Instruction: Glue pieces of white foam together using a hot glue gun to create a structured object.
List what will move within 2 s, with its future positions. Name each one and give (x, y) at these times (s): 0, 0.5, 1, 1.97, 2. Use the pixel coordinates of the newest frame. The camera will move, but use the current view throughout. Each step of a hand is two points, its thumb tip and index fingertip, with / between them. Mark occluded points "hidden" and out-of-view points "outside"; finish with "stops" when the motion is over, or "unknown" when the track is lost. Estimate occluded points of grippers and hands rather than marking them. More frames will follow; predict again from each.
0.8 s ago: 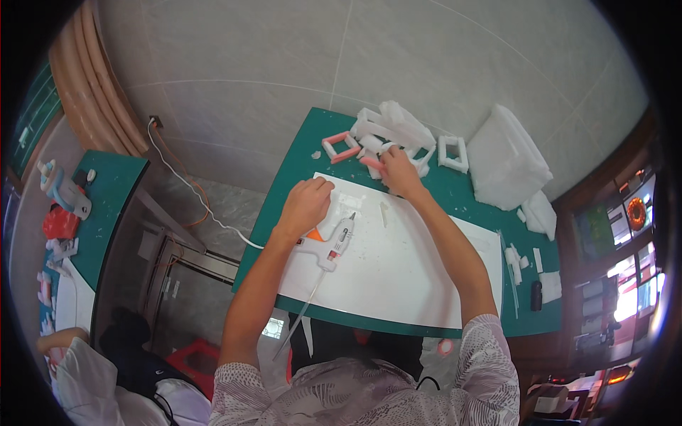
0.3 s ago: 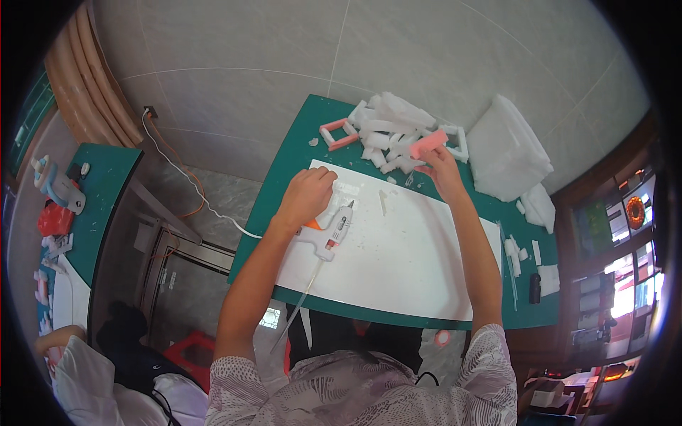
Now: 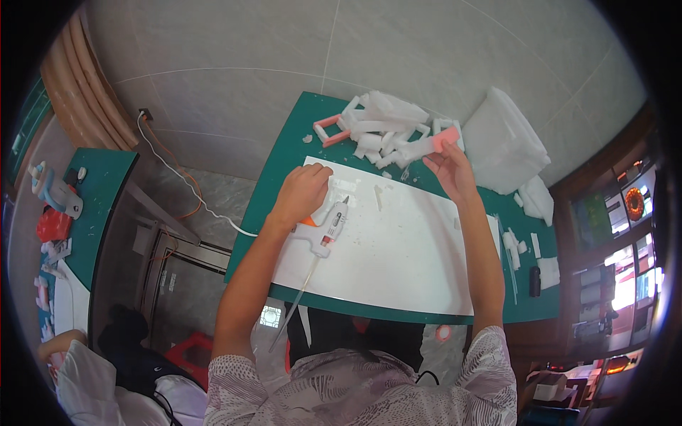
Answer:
pink foam block: (445, 138) (385, 175) (462, 145) (384, 151) (382, 151)
small white foam strip: (418, 149) (359, 197) (336, 193) (331, 175) (330, 175)
left hand: (324, 181)/(329, 176) (360, 201)/(362, 182) (345, 196)/(342, 191) (331, 181)/(330, 176) (331, 181)/(329, 176)
right hand: (445, 141)/(435, 137) (382, 184)/(375, 175) (452, 153)/(446, 144) (383, 146)/(386, 142) (380, 148)/(383, 143)

